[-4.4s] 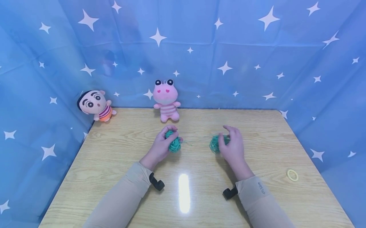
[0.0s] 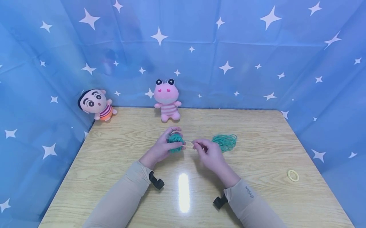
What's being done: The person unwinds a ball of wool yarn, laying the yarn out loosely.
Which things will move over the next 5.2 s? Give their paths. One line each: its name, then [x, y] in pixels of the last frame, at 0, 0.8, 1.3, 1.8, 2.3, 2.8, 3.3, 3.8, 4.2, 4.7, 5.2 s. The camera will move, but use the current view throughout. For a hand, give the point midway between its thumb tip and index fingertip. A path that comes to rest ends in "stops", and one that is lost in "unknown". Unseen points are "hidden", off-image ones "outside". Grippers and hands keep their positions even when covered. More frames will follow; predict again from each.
green ball of wool yarn: [176, 141] [175, 145] [171, 143] [169, 139] stops
left hand: [185, 138] [184, 132] [185, 135] [180, 131] [183, 135] [183, 135] [185, 135] [184, 136] [181, 134] stops
right hand: [198, 144] [225, 128] [243, 125] [239, 136] [215, 137] [216, 131] [191, 136] [195, 136] [207, 129] [227, 124] [245, 125]

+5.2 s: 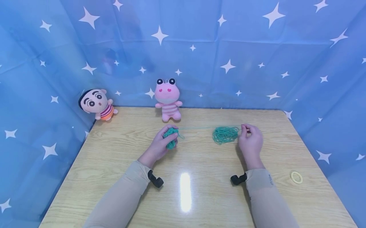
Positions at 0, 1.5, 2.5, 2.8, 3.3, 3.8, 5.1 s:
left hand: [182, 132] [190, 136] [181, 131] [180, 132] [181, 132] [181, 131] [185, 134]
right hand: [248, 126] [194, 139] [221, 128] [230, 126] [247, 125] [246, 131] [201, 136]

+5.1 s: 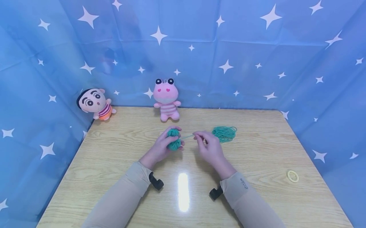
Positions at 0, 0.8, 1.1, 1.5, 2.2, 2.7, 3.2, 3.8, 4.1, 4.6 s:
left hand: [184, 134] [179, 135] [181, 136] [186, 139] [186, 139] [177, 129] [180, 129] [188, 139] stops
right hand: [199, 135] [223, 127] [231, 125] [234, 124] [243, 123] [244, 127] [230, 129] [192, 142] stops

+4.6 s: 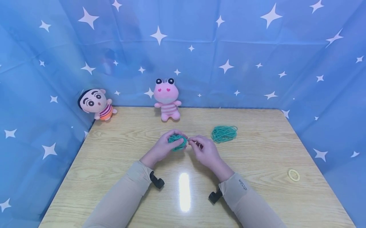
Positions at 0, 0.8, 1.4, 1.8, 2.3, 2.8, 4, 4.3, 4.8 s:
green ball of wool yarn: [178, 141] [177, 141] [177, 141] [176, 139] [169, 133] [166, 131] [178, 137] [178, 139] [175, 135]
left hand: [188, 138] [182, 135] [186, 143] [186, 134] [182, 134] [178, 127] [185, 138] [190, 137] [184, 132]
right hand: [194, 142] [212, 130] [230, 124] [236, 123] [242, 125] [241, 131] [192, 142] [192, 142] [199, 138]

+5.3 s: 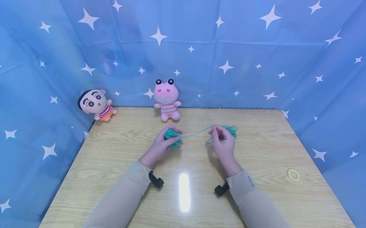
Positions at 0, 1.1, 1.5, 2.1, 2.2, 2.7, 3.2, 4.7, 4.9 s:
left hand: [182, 134] [178, 129] stops
right hand: [218, 129] [240, 128] [245, 128] [239, 133] [238, 131] [188, 143] [196, 138] [243, 125] [245, 127]

